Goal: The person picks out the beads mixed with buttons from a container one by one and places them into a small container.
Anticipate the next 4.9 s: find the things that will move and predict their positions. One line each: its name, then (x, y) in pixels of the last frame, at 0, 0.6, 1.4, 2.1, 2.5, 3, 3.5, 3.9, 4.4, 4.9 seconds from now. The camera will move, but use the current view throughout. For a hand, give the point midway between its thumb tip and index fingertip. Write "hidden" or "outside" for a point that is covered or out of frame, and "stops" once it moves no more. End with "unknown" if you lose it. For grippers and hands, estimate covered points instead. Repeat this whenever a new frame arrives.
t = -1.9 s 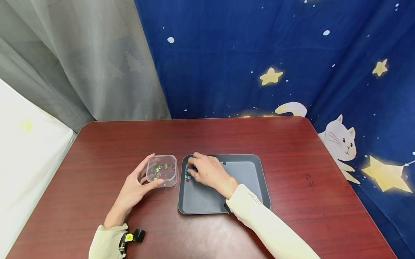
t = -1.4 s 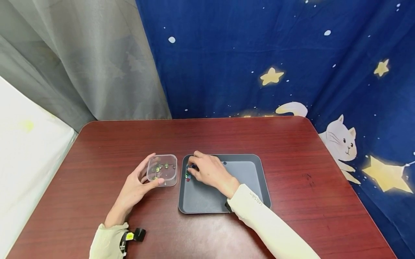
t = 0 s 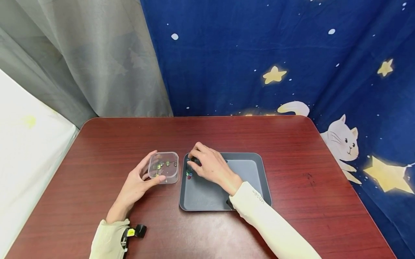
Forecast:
blue-green glass bead: (188, 160) (184, 159) (178, 160) (175, 162) (173, 162) (159, 172) stops
right hand: (184, 162) (180, 161) (174, 163) (170, 164) (169, 165) (169, 165) (169, 161) (173, 161) (181, 160) (191, 154)

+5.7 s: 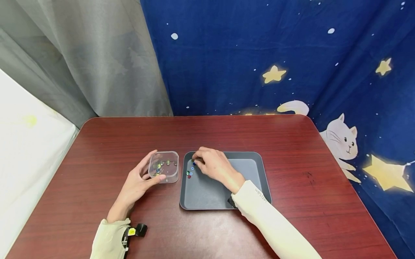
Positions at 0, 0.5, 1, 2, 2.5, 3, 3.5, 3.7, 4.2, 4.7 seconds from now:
green glass bead: (188, 173) (188, 173) (189, 172) (189, 171) (189, 169) (188, 165) (186, 161) (185, 160) (182, 161) (179, 160)
right hand: (190, 161) (185, 171) (184, 175) (183, 175) (184, 172) (183, 168) (181, 163) (180, 161) (177, 162) (174, 163)

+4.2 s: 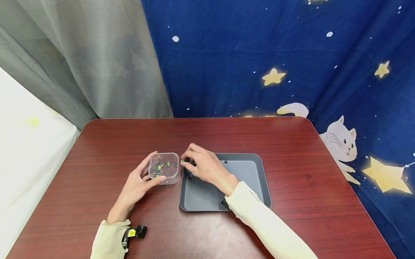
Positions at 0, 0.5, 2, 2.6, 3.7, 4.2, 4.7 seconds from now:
green glass bead: (182, 161) (179, 160) (169, 169) stops
right hand: (177, 163) (173, 164) (170, 166) (174, 164) (197, 150) (209, 148) (222, 144)

